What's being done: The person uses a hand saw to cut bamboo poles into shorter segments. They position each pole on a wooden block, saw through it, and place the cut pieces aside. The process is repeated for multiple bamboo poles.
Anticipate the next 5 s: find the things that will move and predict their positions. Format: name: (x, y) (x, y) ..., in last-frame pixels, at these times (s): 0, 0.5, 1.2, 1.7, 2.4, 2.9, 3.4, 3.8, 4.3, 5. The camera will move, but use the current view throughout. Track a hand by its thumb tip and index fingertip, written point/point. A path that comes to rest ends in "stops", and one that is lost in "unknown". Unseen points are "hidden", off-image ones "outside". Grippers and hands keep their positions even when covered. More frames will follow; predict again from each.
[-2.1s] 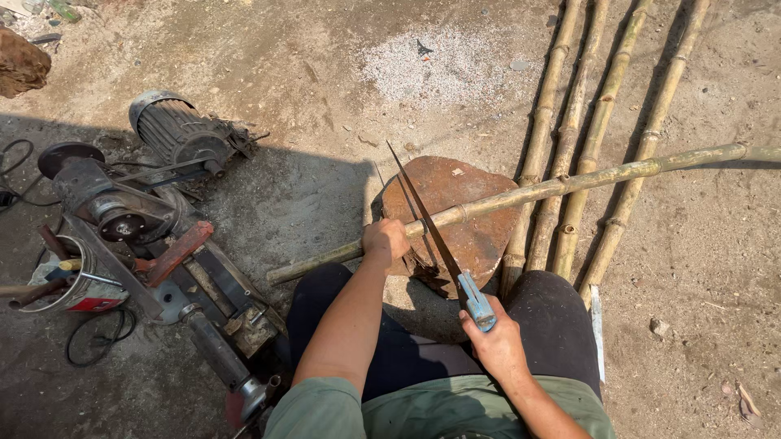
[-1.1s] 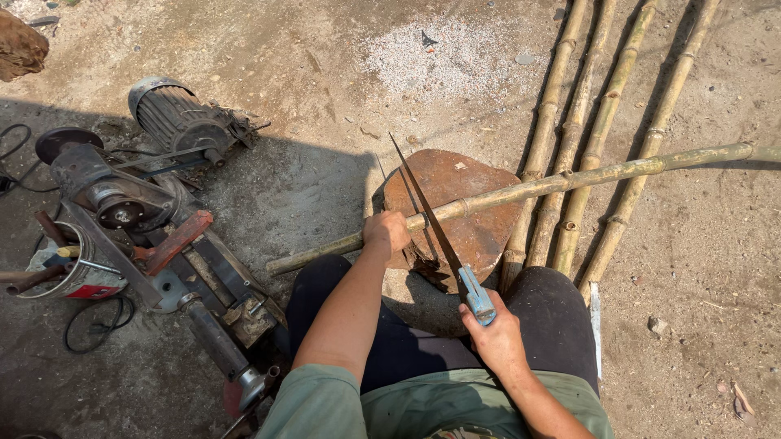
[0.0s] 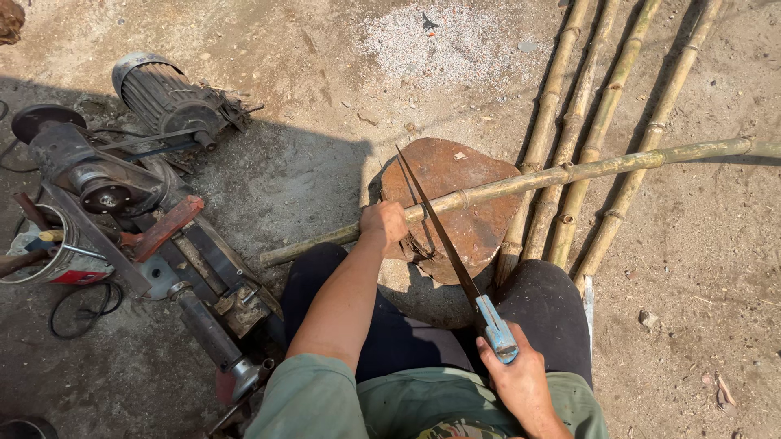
hand saw with blue handle: (461, 271) (463, 273) (453, 242) (445, 244) (445, 236) (446, 246) (475, 297) (469, 291) (471, 296) (450, 252)
long curved bamboo pole: (522, 183) (520, 185) (524, 182) (507, 188) (499, 183) (502, 179) (499, 187) (495, 188) (496, 192) (468, 198)
left hand: (393, 228)/(391, 234) (396, 227)/(396, 233) (402, 226)/(404, 230) (394, 234)/(396, 240) (392, 233)/(394, 238) (392, 237)/(395, 240) (394, 235)/(398, 234) (393, 235)/(395, 234) (392, 239)/(393, 240) (398, 247)/(397, 246)
right hand: (478, 340)/(492, 329) (480, 341)/(495, 332) (472, 302)/(485, 297) (469, 318)/(481, 316) (470, 297)/(480, 299) (471, 311)/(481, 310) (497, 356)/(505, 341) (498, 369)/(504, 355) (503, 384)/(514, 378) (506, 326)/(519, 319)

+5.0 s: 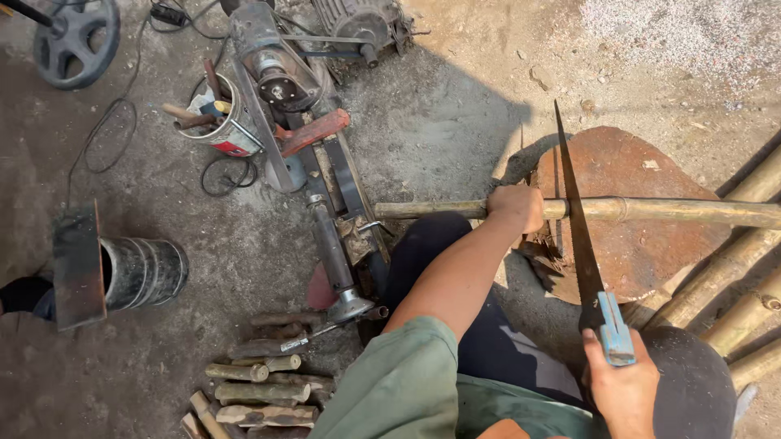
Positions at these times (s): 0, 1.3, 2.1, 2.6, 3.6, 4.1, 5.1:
hand saw with blue handle: (586, 256) (591, 299) (586, 261) (588, 293) (596, 311) (587, 302) (583, 323)
long curved bamboo pole: (647, 210) (693, 207) (690, 204) (694, 204) (702, 203) (700, 202) (707, 155)
left hand: (528, 222)/(526, 219) (529, 206)/(526, 204) (530, 203)/(524, 203) (529, 203)/(524, 202) (535, 203)/(528, 197) (530, 204)/(522, 203) (520, 174)/(517, 170)
right hand: (610, 362)/(626, 362) (591, 385)/(602, 374) (580, 340)/(592, 343) (587, 391)/(595, 384) (592, 401)/(614, 387) (585, 388)/(601, 370) (581, 343)/(596, 341)

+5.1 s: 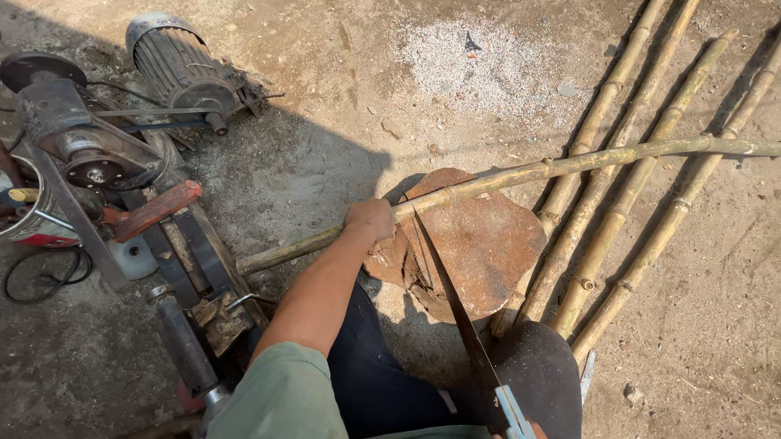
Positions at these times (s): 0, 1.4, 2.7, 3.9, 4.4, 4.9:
hand saw with blue handle: (471, 341) (453, 308) (432, 246) (429, 247) (433, 243) (440, 263)
long curved bamboo pole: (510, 177) (486, 194) (495, 187) (485, 194) (492, 190) (511, 181)
right hand: (475, 361)/(486, 354) (471, 370)/(481, 346) (449, 310)/(460, 309) (439, 308)/(449, 311) (449, 306)/(459, 300) (460, 336)/(468, 337)

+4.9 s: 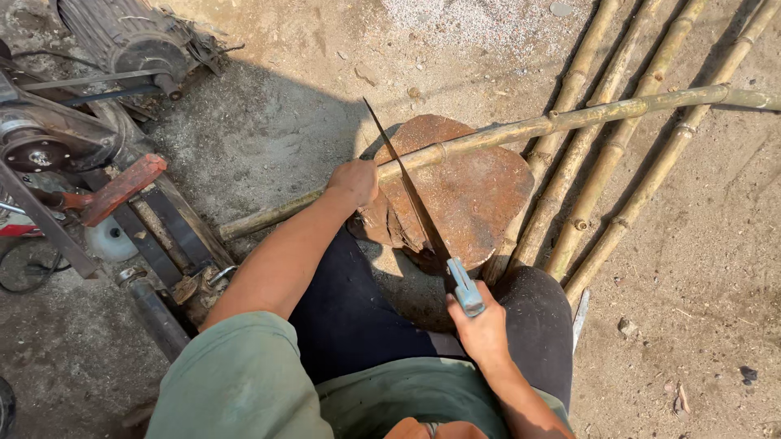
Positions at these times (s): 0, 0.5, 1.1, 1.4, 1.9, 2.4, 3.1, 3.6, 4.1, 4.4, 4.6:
hand saw with blue handle: (428, 227) (479, 240) (555, 254) (556, 239) (538, 235) (524, 214) (475, 237) (463, 242) (459, 259) (461, 264) (462, 264)
long curved bamboo pole: (500, 134) (606, 110) (645, 113) (610, 132) (545, 160) (525, 149) (523, 144) (511, 146) (507, 151) (504, 153) (501, 156)
short bamboo segment: hidden (364, 165) (447, 128) (422, 151) (396, 173) (383, 175) (342, 179) (329, 178) stops
left hand: (362, 192)/(358, 192) (360, 183)/(352, 176) (443, 164)/(432, 111) (418, 187)/(408, 140) (424, 203)/(400, 152) (424, 198)/(395, 155) (384, 203)/(355, 157) (372, 205)/(341, 157) stops
right hand: (451, 300)/(461, 299) (507, 341)/(506, 323) (551, 338)/(531, 359) (548, 337)/(531, 341) (541, 326)/(524, 328) (538, 312)/(526, 328) (489, 326)/(496, 322) (481, 322)/(493, 318) (481, 341)/(490, 334) (484, 348)/(491, 345) (483, 349)/(490, 340)

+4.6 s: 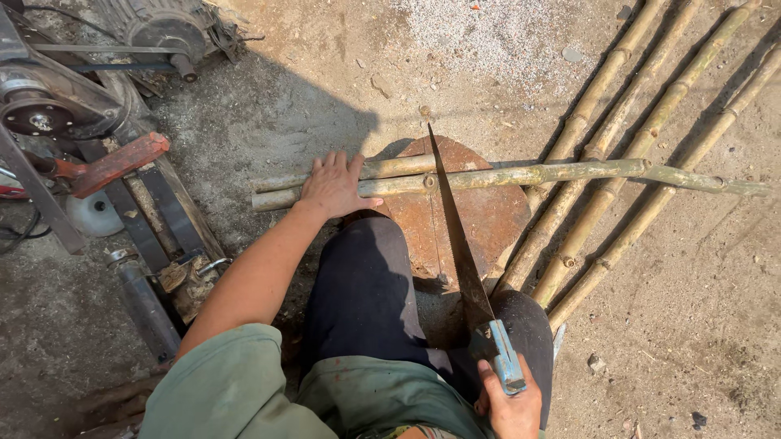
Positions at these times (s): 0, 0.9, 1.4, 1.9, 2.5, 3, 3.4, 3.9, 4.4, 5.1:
hand saw with blue handle: (467, 278) (470, 284) (461, 277) (463, 280) (453, 266) (451, 233) (445, 217) (457, 243) (457, 281) (466, 302)
long curved bamboo pole: (520, 176) (510, 184) (503, 181) (502, 183) (496, 186) (493, 184) (490, 186) (496, 170) (496, 181) (499, 189)
short bamboo segment: (345, 173) (317, 140) stops
left hand: (381, 205)/(357, 156) (362, 204)/(362, 195) (360, 201)/(363, 194) (361, 203)/(363, 194) (371, 207)/(374, 193) (367, 209)/(371, 198) (370, 205)/(371, 194) (369, 196)/(374, 186) (378, 208)/(378, 179) (424, 213)/(413, 186)
right hand: (481, 364)/(488, 356) (483, 368)/(492, 356) (470, 361)/(482, 350) (468, 362)/(482, 350) (462, 349)/(469, 342) (459, 307)/(464, 304) (455, 299)/(461, 296) (465, 328)/(471, 324) (465, 363)/(470, 364) (475, 383)/(485, 376)

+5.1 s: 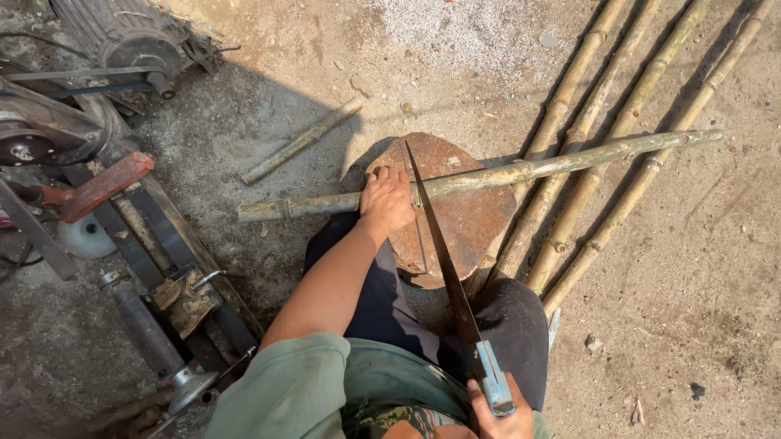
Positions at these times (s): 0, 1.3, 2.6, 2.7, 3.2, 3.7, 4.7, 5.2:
hand saw with blue handle: (458, 295) (455, 294) (452, 283) (456, 292) (433, 228) (408, 223) (429, 296) (429, 300)
long curved bamboo pole: (484, 178) (476, 178) (481, 173) (487, 172) (492, 178) (477, 171) (463, 181) (457, 183)
left hand: (410, 207)/(398, 180) (399, 197)/(395, 180) (403, 185)/(400, 180) (404, 180)/(401, 178) (372, 220)/(350, 191) (336, 215)/(341, 204) (356, 216)/(354, 213) (353, 216)/(351, 215)
right hand: (471, 375)/(480, 368) (471, 379)/(481, 367) (469, 375)/(480, 363) (468, 379)/(477, 363) (441, 290)/(452, 293) (419, 296)/(431, 296) (442, 381)/(463, 374) (441, 385)/(451, 364)

